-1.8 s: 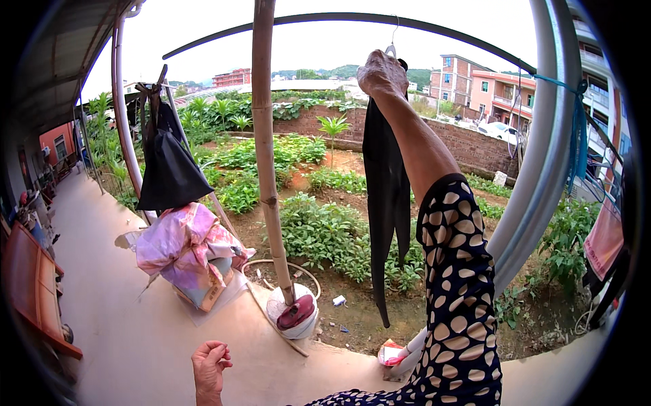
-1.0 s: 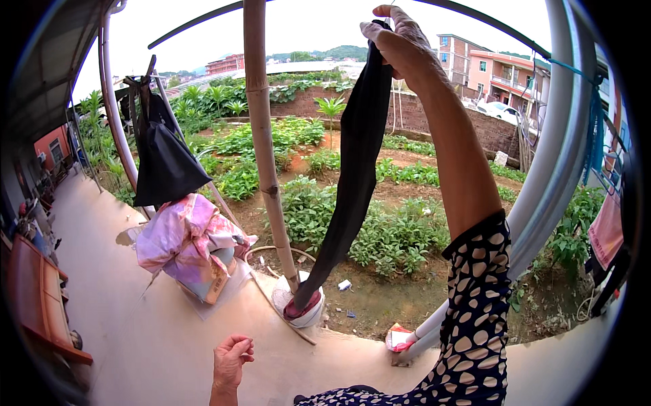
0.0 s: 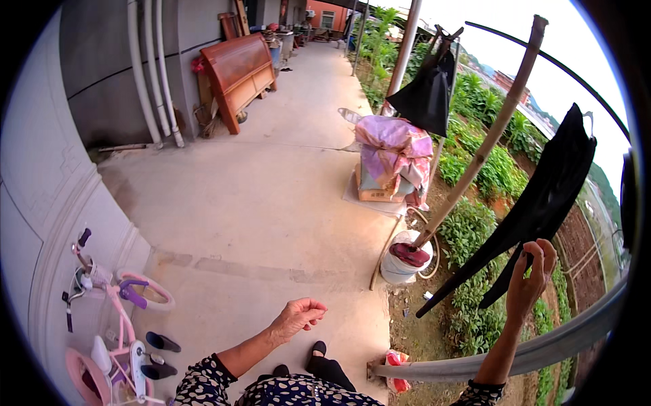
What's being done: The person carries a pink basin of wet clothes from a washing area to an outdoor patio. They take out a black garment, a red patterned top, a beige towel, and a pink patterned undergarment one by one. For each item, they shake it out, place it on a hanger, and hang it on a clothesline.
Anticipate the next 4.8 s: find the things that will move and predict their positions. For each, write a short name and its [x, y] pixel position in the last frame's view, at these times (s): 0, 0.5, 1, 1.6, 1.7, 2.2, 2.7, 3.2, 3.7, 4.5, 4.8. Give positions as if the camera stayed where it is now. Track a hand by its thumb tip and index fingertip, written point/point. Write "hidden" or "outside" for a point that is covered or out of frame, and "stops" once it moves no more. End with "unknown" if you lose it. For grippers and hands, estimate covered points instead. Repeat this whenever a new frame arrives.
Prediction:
red and black patterned top: hidden [92, 380] [92, 380] [92, 380] [91, 377] hidden hidden [70, 354] [113, 399] outside hidden
left hand: [323, 312]/[324, 312] [193, 396]/[192, 393] outside [103, 384]/[92, 377] [98, 384]/[90, 380] unknown
right hand: [528, 256]/[531, 249] [307, 361]/[306, 361] outside [145, 403]/[142, 401] [142, 401]/[139, 399] [114, 390]/[106, 378] [41, 329]/[39, 326] [66, 330]/[64, 333] outside unknown

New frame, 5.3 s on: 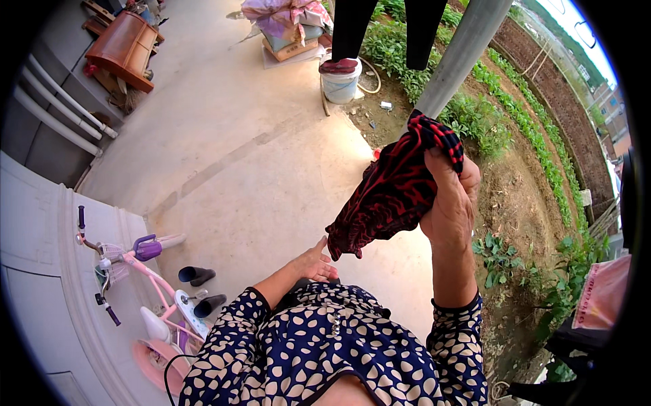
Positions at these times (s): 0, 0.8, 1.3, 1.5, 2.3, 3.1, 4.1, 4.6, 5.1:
red and black patterned top: [397, 188] [336, 211] [319, 224] [317, 228] [329, 206] [301, 199] [363, 226] [328, 201] [344, 201]
left hand: [323, 236]/[329, 259] [340, 210]/[347, 194] [312, 237]/[328, 231] [312, 243]/[321, 227] [274, 150]/[284, 136] [223, 131]/[226, 115] [275, 152]/[274, 149] [251, 82]/[259, 89] [280, 130]/[282, 132]
right hand: [428, 147]/[416, 129] [372, 256]/[387, 246] [318, 242]/[338, 216] [353, 239]/[360, 206] [427, 230]/[409, 213] [395, 239]/[393, 230] [461, 233]/[462, 233] [475, 230]/[464, 230] [452, 221]/[449, 217]

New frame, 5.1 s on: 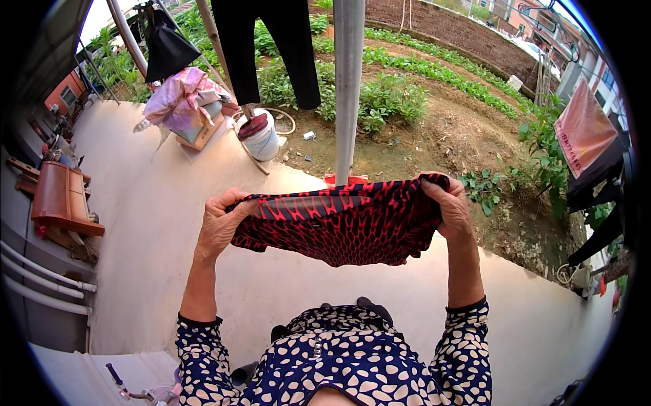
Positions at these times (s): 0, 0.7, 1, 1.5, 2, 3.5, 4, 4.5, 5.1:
red and black patterned top: [336, 225] [328, 250] [320, 244] [298, 210] [273, 164] [282, 109] [255, 123] [232, 134] [218, 152]
purple wire hanger: hidden outside outside outside outside [393, 28] [330, 65] [249, 133] [282, 143]
left hand: [254, 202]/[256, 203] [272, 229]/[264, 228] [259, 214]/[251, 214] [224, 202]/[225, 204] [238, 156]/[245, 157] [284, 95]/[288, 95] [259, 101]/[265, 97] [215, 106]/[225, 97] [202, 110]/[207, 106]
right hand: [422, 182]/[417, 181] [392, 217]/[388, 208] [375, 210]/[370, 206] [344, 174]/[341, 167] [343, 65]/[341, 63] [403, 17]/[402, 16] [362, 71]/[354, 52] [272, 137]/[267, 132] [302, 154]/[296, 146]

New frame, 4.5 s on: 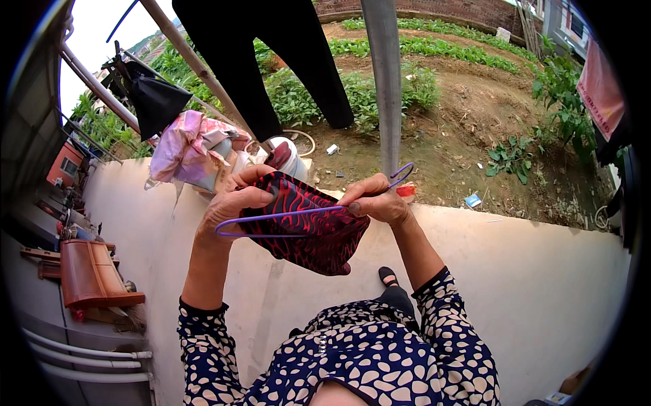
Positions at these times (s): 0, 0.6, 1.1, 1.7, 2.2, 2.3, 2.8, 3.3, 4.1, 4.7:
red and black patterned top: [305, 225] [296, 257] [352, 254] [366, 258] [379, 227] [375, 221] [347, 222] [329, 242] [379, 235] [501, 178]
purple wire hanger: [320, 211] [377, 221] [412, 218] [395, 217] [335, 160] [322, 151] [326, 166] [330, 183] [483, 167] [593, 123]
left hand: [270, 197]/[279, 177] [252, 209]/[257, 200] [288, 227]/[289, 207] [316, 222]/[317, 199] [248, 190]/[245, 196] [236, 189]/[239, 192] [246, 202]/[237, 208] [259, 218]/[254, 219] [290, 218]/[287, 173] [375, 147]/[374, 139]
right hand: [354, 210]/[345, 204] [411, 233]/[401, 225] [446, 224]/[429, 217] [410, 225]/[396, 220] [501, 197]/[471, 132] [514, 207]/[496, 156] [481, 188]/[486, 158] [410, 182]/[405, 171] [509, 183]/[504, 167] [609, 157]/[608, 139]

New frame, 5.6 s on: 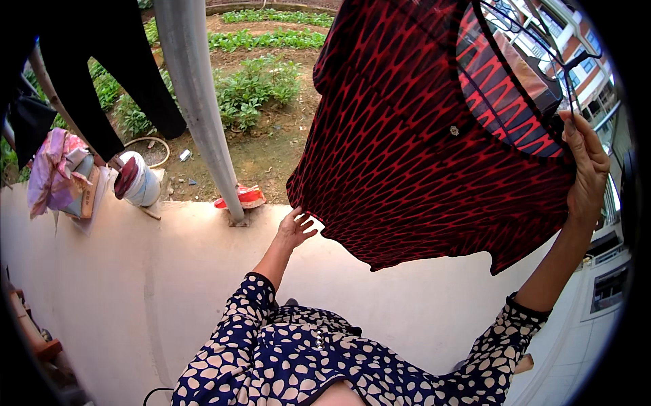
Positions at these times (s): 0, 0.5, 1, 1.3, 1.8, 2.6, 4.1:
red and black patterned top: [422, 152] [420, 146] [387, 120] [378, 126] [400, 115] [385, 98] outside
purple wire hanger: [549, 81] [528, 80] [486, 47] [442, 32] [429, 43] [431, 37] outside
left hand: [295, 205]/[301, 208] [276, 190]/[277, 190] [257, 178]/[258, 179] [251, 181]/[243, 182] outside outside [310, 74]/[299, 38]
right hand: [564, 123]/[560, 105] [542, 110]/[540, 104] [509, 74]/[507, 74] [472, 53]/[470, 57] [448, 64]/[444, 67] [443, 55]/[438, 57] outside

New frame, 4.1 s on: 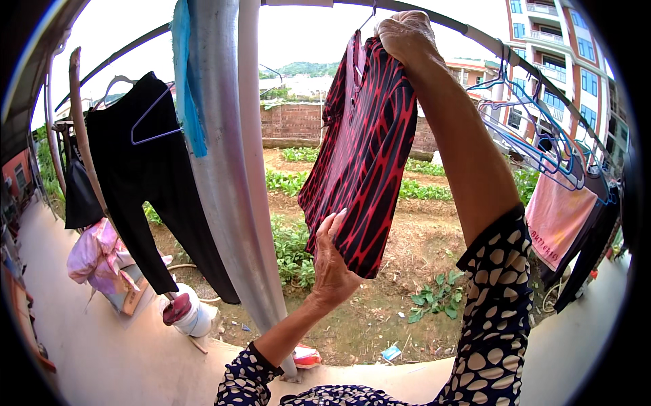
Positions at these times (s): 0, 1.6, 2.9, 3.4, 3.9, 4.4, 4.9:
red and black patterned top: [361, 157] [342, 248] stops
left hand: [367, 265]/[352, 223] outside/[382, 397] unknown

